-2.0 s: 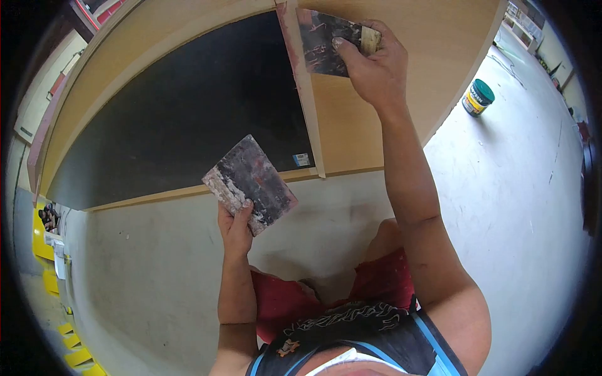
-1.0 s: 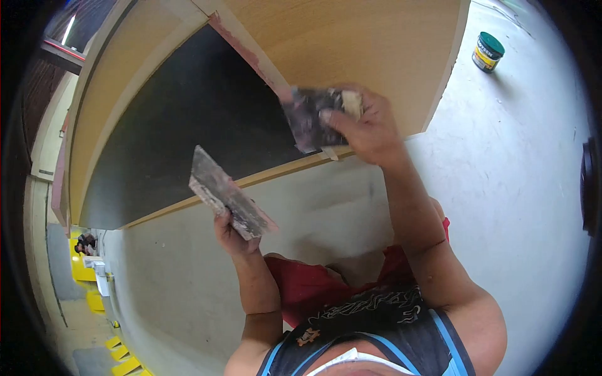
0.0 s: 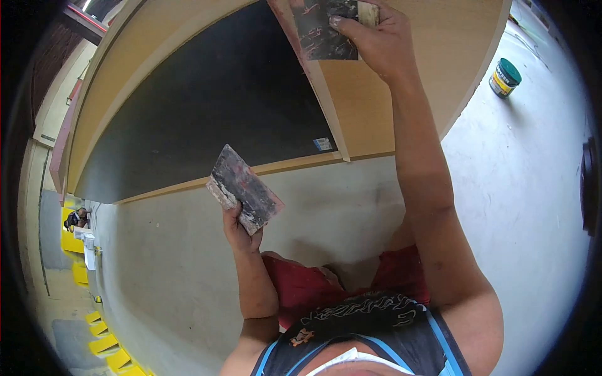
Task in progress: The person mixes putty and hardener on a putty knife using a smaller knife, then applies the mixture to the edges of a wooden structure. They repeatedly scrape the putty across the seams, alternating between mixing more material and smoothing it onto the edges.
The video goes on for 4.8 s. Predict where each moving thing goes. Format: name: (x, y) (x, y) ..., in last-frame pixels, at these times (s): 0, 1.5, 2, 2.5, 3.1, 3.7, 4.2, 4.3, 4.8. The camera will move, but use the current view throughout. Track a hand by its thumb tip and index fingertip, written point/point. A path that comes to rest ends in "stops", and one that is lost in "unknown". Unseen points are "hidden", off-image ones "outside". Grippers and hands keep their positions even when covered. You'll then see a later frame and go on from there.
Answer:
large putty-crusted scraper blade: (245, 189) (257, 186) (250, 198) (223, 195) (262, 181) (404, 204) (366, 201) (373, 203) (490, 235)
small wooden-handled putty knife: (334, 28) (365, 75) (363, 135) (336, 185) (355, 189) (449, 230) (410, 217) (412, 210) (424, 211)
left hand: (234, 205)/(233, 186) (251, 204)/(247, 182) (244, 213)/(250, 192) (221, 214)/(218, 199) (258, 195)/(255, 180) (393, 196)/(403, 198) (353, 191)/(367, 187) (363, 198)/(371, 190) (489, 240)/(489, 224)
right hand: (337, 18)/(333, 7) (363, 76)/(372, 53) (362, 139)/(363, 126) (347, 189)/(341, 185) (361, 190)/(363, 179) (454, 225)/(453, 223) (418, 217)/(415, 211) (422, 210)/(418, 203) (466, 193)/(455, 182)

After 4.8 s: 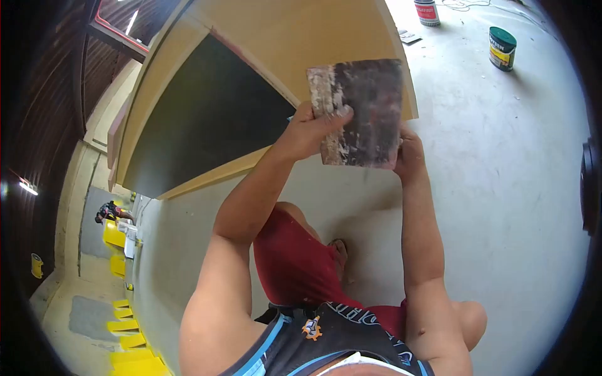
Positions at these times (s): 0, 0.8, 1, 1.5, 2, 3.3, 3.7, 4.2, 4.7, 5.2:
large putty-crusted scraper blade: (357, 113) (298, 117) (321, 107) (326, 97) (325, 109) (331, 104) (350, 112) (332, 110) stops
small wooden-handled putty knife: (364, 152) (350, 123) (395, 105) (386, 105) (380, 118) (417, 130) (379, 151) (393, 117) (383, 126) (378, 121)
left hand: (344, 112)/(349, 102) (270, 122)/(290, 101) (301, 108)/(309, 96) (327, 108)/(325, 94) (325, 115)/(323, 101) (328, 101)/(336, 90) (348, 110)/(356, 102) (334, 111)/(335, 100) stops
right hand: (394, 121)/(382, 114) (365, 114)/(356, 110) (403, 103)/(396, 100) (386, 115)/(398, 104) (373, 132)/(382, 110) (415, 111)/(410, 105) (394, 114)/(379, 103) (377, 128)/(391, 107) (373, 140)/(372, 125) (366, 133)/(369, 118)

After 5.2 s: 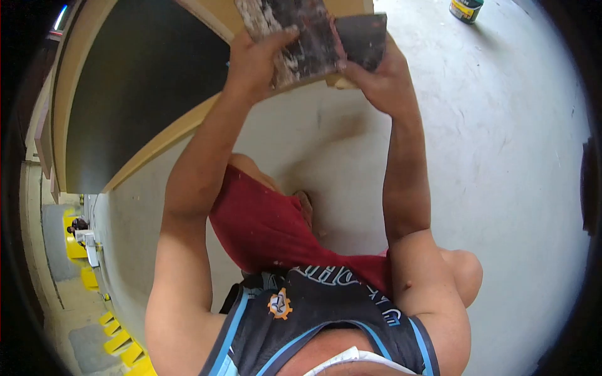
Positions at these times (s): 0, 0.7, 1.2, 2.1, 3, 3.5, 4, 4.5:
large putty-crusted scraper blade: (292, 38) (294, 39) (283, 28) (289, 30) (290, 19) (337, 75) (289, 22) (322, 61)
small wooden-handled putty knife: (358, 47) (348, 69) (348, 56) (362, 43) (342, 73) (399, 43) (274, 104) (366, 60)
left hand: (294, 36)/(294, 27) (288, 39)/(286, 25) (258, 21)/(279, 11) (289, 29)/(283, 19) (293, 31)/(293, 22) (322, 60)/(325, 59) (274, 35)/(319, 33) (331, 50)/(333, 59)
right hand: (343, 61)/(345, 43) (331, 80)/(334, 51) (349, 50)/(349, 47) (360, 43)/(366, 34) (357, 62)/(352, 55) (415, 45)/(406, 39) (299, 84)/(287, 78) (371, 57)/(352, 40)

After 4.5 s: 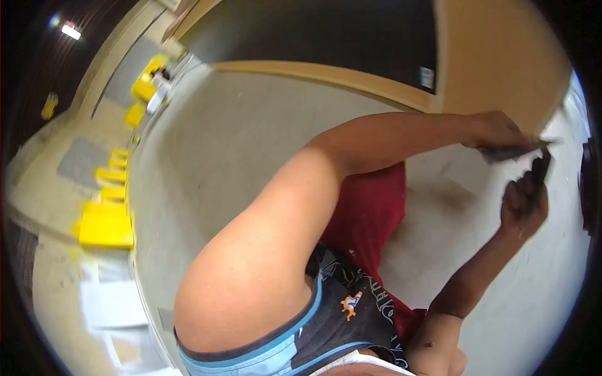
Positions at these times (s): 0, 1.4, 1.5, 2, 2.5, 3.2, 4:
large putty-crusted scraper blade: (515, 149) (517, 125) (522, 131) (520, 106) (515, 95) (517, 110) (526, 128)
small wooden-handled putty knife: (536, 177) (526, 165) (507, 178) (526, 164) (534, 171) (549, 161) (500, 174)
left hand: (530, 152)/(519, 153) (516, 134)/(518, 121) (519, 142)/(522, 127) (521, 125)/(516, 114) (516, 98)/(521, 100) (520, 119)/(522, 114) (524, 136)/(525, 125)
right hand: (541, 179)/(538, 156) (525, 160)/(534, 151) (522, 164)/(528, 152) (538, 165)/(538, 160) (539, 167)/(542, 162) (535, 164)/(536, 161) (501, 178)/(504, 161)

